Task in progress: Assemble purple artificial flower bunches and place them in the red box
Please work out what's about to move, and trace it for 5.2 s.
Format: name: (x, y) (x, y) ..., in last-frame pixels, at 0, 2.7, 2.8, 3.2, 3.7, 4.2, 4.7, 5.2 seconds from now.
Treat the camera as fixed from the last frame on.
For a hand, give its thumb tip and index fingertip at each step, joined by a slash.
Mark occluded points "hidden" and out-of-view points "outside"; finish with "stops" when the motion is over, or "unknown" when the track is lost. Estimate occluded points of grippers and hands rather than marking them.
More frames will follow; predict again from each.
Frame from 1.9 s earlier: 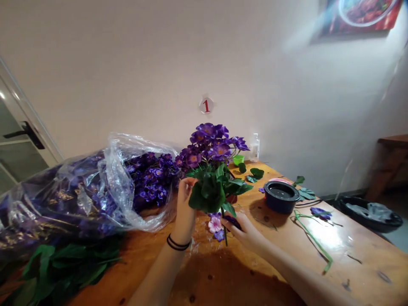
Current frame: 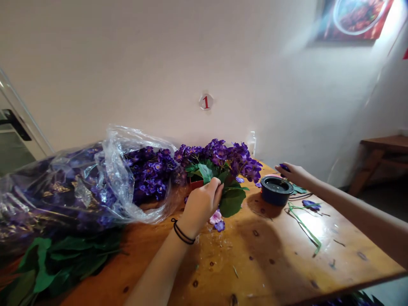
purple flower bunch with green leaves: (228, 175) (219, 197) (220, 197) (220, 197) (221, 198) (221, 199) (221, 204) (223, 207)
purple flower sprig: (284, 168) (290, 159) (282, 169) (285, 165) (288, 162) (293, 149) (250, 176) (244, 188)
left hand: (222, 187)/(220, 189) (206, 203)/(208, 205) (207, 204)/(209, 206) (207, 204)/(208, 206) (208, 204)/(210, 207) (208, 205)/(209, 206) (210, 207)/(210, 211) (214, 210)/(215, 215)
right hand: (275, 168)/(282, 173) (285, 154)/(291, 159) (275, 167)/(281, 170) (277, 165)/(280, 170) (281, 158)/(286, 164) (294, 140)/(294, 146) (250, 164)/(248, 173) (240, 179)/(239, 187)

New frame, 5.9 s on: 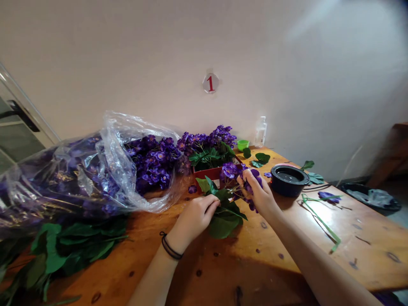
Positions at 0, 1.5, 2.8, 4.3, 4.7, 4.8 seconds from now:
purple flower bunch with green leaves: (228, 201) (228, 202) (229, 204) (214, 172) (216, 153) (214, 151)
left hand: (218, 203)/(219, 207) (220, 205)/(221, 208) (220, 208)/(218, 213) (194, 183)/(196, 181) (202, 190)/(199, 179) (206, 192)/(202, 179)
right hand: (245, 170)/(246, 181) (248, 171)/(248, 180) (231, 199)/(237, 193) (193, 247)/(188, 246) (206, 220)/(202, 222) (207, 217)/(205, 222)

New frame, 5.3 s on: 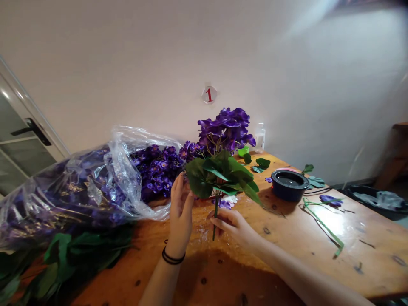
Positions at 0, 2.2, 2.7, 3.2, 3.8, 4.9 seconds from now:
purple flower bunch with green leaves: (223, 160) (197, 174) (195, 173) (178, 171) (218, 203) (217, 220)
purple flower sprig: hidden hidden hidden (227, 213) (236, 226) (228, 208)
left hand: (192, 190)/(185, 174) (186, 191)/(189, 194) (183, 191)/(186, 194) (172, 191)/(172, 189) (207, 206)/(204, 211) (209, 208)/(206, 220)

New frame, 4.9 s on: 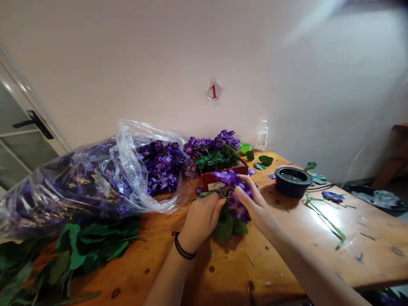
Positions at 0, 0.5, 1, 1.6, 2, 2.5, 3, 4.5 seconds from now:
purple flower bunch with green leaves: (228, 211) (230, 210) (230, 210) (231, 212) (228, 215) (223, 218) (225, 213) (226, 204)
purple flower sprig: (239, 199) (253, 196) (249, 200) (262, 193) (251, 195) (238, 209) (238, 204) (309, 159)
left hand: (221, 198)/(217, 210) (237, 207)/(228, 225) (232, 208)/(223, 223) (219, 208)/(221, 207) (216, 217)/(216, 214) (212, 219)/(215, 220) (210, 211)/(210, 198) (213, 202)/(213, 202)

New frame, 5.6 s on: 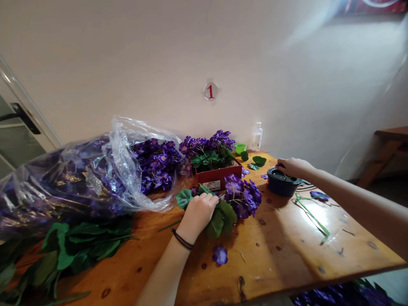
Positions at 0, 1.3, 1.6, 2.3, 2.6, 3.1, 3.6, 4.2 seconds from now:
purple flower sprig: (281, 166) (291, 155) (254, 166) (240, 184) (239, 184) (239, 184) (239, 184) (235, 186)
right hand: (275, 166)/(279, 167) (288, 146)/(292, 150) (252, 156)/(253, 161) (237, 176)/(237, 183) (237, 177)/(237, 183) (237, 177)/(237, 183) (236, 178)/(237, 184) (225, 194)/(230, 183)

